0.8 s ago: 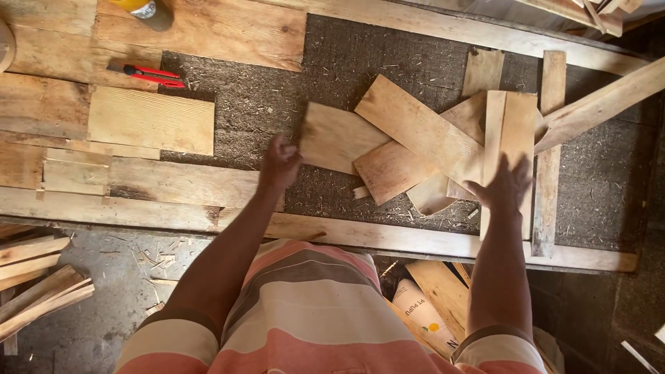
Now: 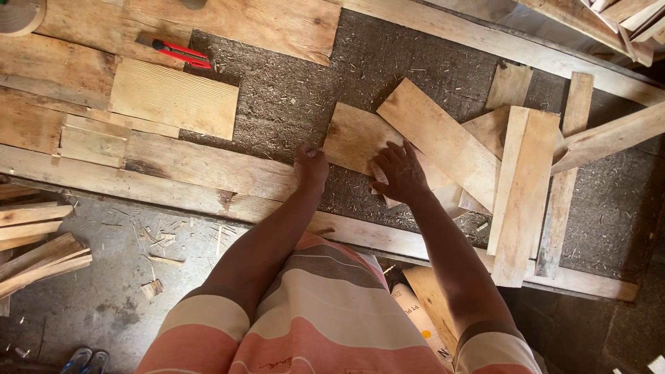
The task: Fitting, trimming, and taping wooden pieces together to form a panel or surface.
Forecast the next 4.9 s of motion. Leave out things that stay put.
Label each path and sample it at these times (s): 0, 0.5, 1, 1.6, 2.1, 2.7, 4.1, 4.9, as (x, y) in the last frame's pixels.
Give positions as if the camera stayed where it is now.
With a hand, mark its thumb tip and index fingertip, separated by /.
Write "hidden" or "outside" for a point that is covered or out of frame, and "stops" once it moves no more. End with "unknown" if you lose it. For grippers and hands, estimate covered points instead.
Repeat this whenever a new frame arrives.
wide rectangular wood veneer piece: (366, 141) (380, 145) (347, 143) (305, 83) (347, 99) (352, 105) (387, 44) (384, 53)
long tan wood veneer plank: (442, 143) (444, 139) (449, 146) (452, 165) (456, 168) stops
pinkish wood veneer plank: (426, 168) (439, 188) stops
left hand: (320, 153)/(310, 145) (351, 166)/(348, 160) (303, 155)/(305, 151) (244, 105)/(245, 102) (291, 117)/(272, 88) (301, 118)/(290, 100) (314, 67)/(332, 46) (322, 75)/(332, 50)
right hand: (370, 186)/(372, 156) (398, 139)/(416, 102) (415, 156)/(438, 111) (416, 170)/(427, 135) (390, 140)/(406, 121) (389, 140)/(405, 122) (415, 80)/(435, 75) (399, 97)/(433, 83)

